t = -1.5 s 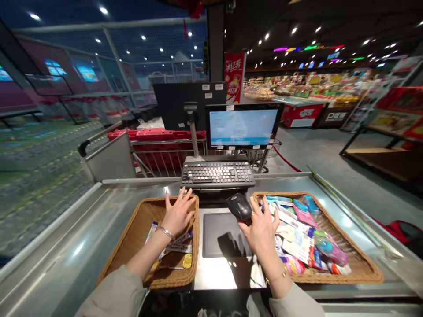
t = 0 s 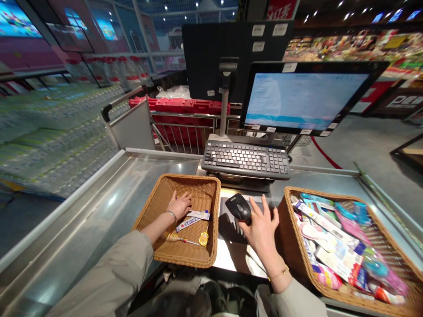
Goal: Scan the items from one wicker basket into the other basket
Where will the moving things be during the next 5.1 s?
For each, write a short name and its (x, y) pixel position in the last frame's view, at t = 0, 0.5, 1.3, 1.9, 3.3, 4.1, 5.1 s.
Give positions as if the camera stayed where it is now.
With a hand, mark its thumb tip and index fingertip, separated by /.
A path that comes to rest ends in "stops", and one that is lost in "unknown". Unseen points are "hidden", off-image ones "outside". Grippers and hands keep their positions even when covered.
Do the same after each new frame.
black handheld barcode scanner: (238, 208) (239, 206) (242, 205) (239, 204) (247, 208) (243, 210) (243, 211)
slim white and blue candy pack: (198, 215) (198, 214) (192, 201) (191, 206) (195, 210) (194, 207) (197, 200)
left hand: (190, 209)/(193, 208) (192, 213)/(195, 206) (199, 196)/(196, 195) (186, 204)/(179, 196) (193, 211)/(192, 205) (186, 208)/(188, 208) (192, 204)/(191, 200)
right hand: (243, 217)/(246, 220) (241, 215)/(246, 217) (247, 213)/(249, 214) (243, 213)/(246, 214) (253, 219)/(253, 217) (249, 221)/(250, 220) (249, 223)/(249, 221)

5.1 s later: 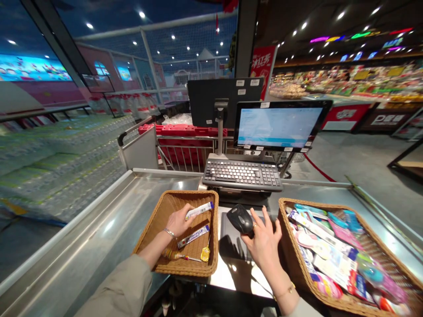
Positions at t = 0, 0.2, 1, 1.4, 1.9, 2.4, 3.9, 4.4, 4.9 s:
black handheld barcode scanner: (241, 219) (242, 220) (248, 218) (251, 217) (255, 217) (256, 217) (362, 235) (400, 254) (375, 241)
slim white and blue candy pack: (200, 210) (209, 214) (225, 203) (234, 199) (238, 198) (240, 197) (301, 213) (341, 238) (324, 231)
left hand: (195, 216)/(194, 212) (205, 219)/(203, 213) (218, 206)/(217, 200) (226, 203)/(225, 197) (231, 201)/(230, 195) (233, 200)/(232, 194) (290, 211)/(292, 206) (319, 230)/(332, 229) (302, 215)/(314, 204)
right hand: (246, 230)/(247, 229) (248, 231)/(248, 229) (257, 231)/(255, 226) (261, 231)/(258, 225) (264, 231)/(260, 225) (266, 232)/(262, 225) (360, 248)/(363, 243) (393, 265)/(401, 261) (370, 252)/(377, 246)

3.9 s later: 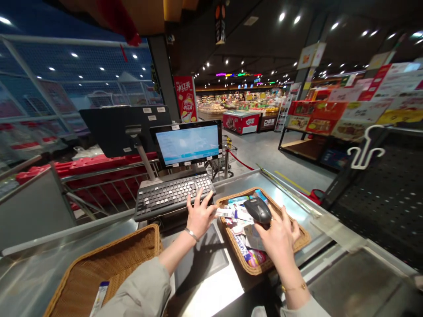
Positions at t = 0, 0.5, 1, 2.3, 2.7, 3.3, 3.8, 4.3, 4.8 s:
black handheld barcode scanner: (258, 210) (275, 213) (263, 211) (173, 254) (173, 255) (178, 252) (181, 249) stops
slim white and blue candy pack: (223, 212) (250, 219) (241, 219) hidden hidden hidden hidden hidden hidden
slim white and blue candy pack: (126, 304) (126, 304) (126, 304) (126, 304) (126, 304) (130, 291) (132, 285) (135, 289) (127, 270)
left hand: (218, 214)/(218, 209) (240, 219)/(246, 214) (227, 213)/(231, 200) (132, 283)/(133, 264) (133, 310)/(132, 293) (131, 295)/(131, 288) (137, 300)/(133, 290) (139, 296)/(136, 289) (128, 281)/(130, 276)
right hand: (258, 221)/(260, 215) (274, 222)/(278, 216) (263, 220)/(266, 214) (179, 264)/(181, 264) (180, 266)/(182, 266) (184, 262)/(186, 262) (186, 259)/(188, 258) (188, 257)/(191, 257) (186, 255)/(188, 253)

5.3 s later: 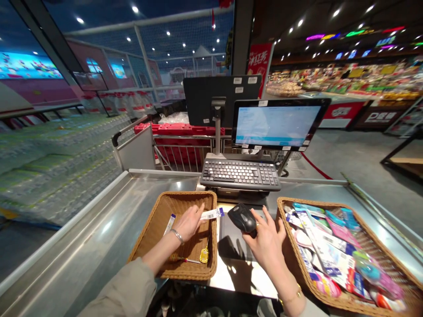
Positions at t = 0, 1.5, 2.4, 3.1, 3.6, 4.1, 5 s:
black handheld barcode scanner: (243, 219) (259, 223) (264, 226) (265, 225) (271, 223) (301, 226) (403, 261)
slim white and blue candy pack: (211, 214) (239, 205) (247, 203) (248, 202) (253, 201) (276, 202) (325, 232)
left hand: (203, 220)/(204, 206) (229, 206)/(228, 202) (236, 204)/(236, 201) (237, 203)/(237, 200) (242, 201)/(241, 198) (262, 202)/(260, 198) (305, 219)/(307, 217)
right hand: (249, 231)/(249, 230) (268, 239)/(265, 233) (273, 241)/(270, 235) (275, 242)/(270, 234) (279, 241)/(275, 231) (303, 239)/(303, 231) (397, 273)/(397, 268)

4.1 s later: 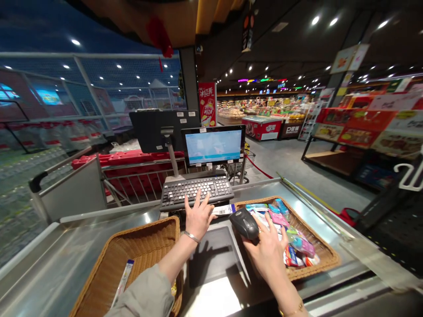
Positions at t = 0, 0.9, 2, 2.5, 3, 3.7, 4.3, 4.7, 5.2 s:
black handheld barcode scanner: (245, 225) (302, 227) (267, 220) (230, 227) (210, 241) (212, 243) (216, 243) (214, 242) (208, 239)
slim white and blue candy pack: (223, 210) (260, 224) hidden hidden hidden hidden hidden hidden hidden
flat yellow lollipop: (174, 288) (174, 288) (174, 288) (174, 288) (174, 288) (174, 288) (174, 288) (166, 287) (157, 251)
left hand: (215, 213)/(213, 210) (250, 218)/(251, 216) (230, 223)/(233, 209) (192, 240)/(194, 224) (160, 261)/(167, 250) (174, 279)/(171, 283) (173, 280)/(172, 280) (165, 273)/(161, 278) (152, 253)/(150, 257)
right hand: (247, 236)/(247, 229) (300, 237)/(302, 234) (267, 229)/(269, 226) (230, 238)/(233, 235) (212, 252)/(216, 246) (214, 255)/(217, 250) (217, 256)/(219, 250) (216, 255)/(218, 249) (211, 251)/(213, 248)

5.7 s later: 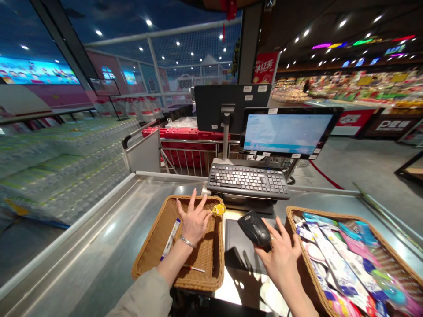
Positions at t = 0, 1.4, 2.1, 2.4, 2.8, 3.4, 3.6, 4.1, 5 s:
black handheld barcode scanner: (254, 229) (253, 223) (256, 224) (261, 222) (286, 223) (352, 241) (381, 252) outside (375, 245)
flat yellow lollipop: (219, 210) (237, 195) (239, 193) (241, 193) (257, 193) (304, 208) (315, 214) (342, 246) (343, 239)
left hand: (211, 213)/(211, 214) (230, 204)/(231, 206) (233, 201)/(232, 204) (235, 201)/(235, 204) (251, 201)/(250, 204) (296, 216)/(294, 218) (305, 220)/(304, 222) (330, 237)/(330, 239) (307, 221)/(302, 200)
right hand: (259, 243)/(258, 237) (261, 239)/(257, 225) (265, 241)/(260, 229) (269, 239)/(266, 229) (288, 239)/(288, 229) (346, 250)/(352, 245) (374, 262)/(379, 257) outside (371, 257)/(377, 253)

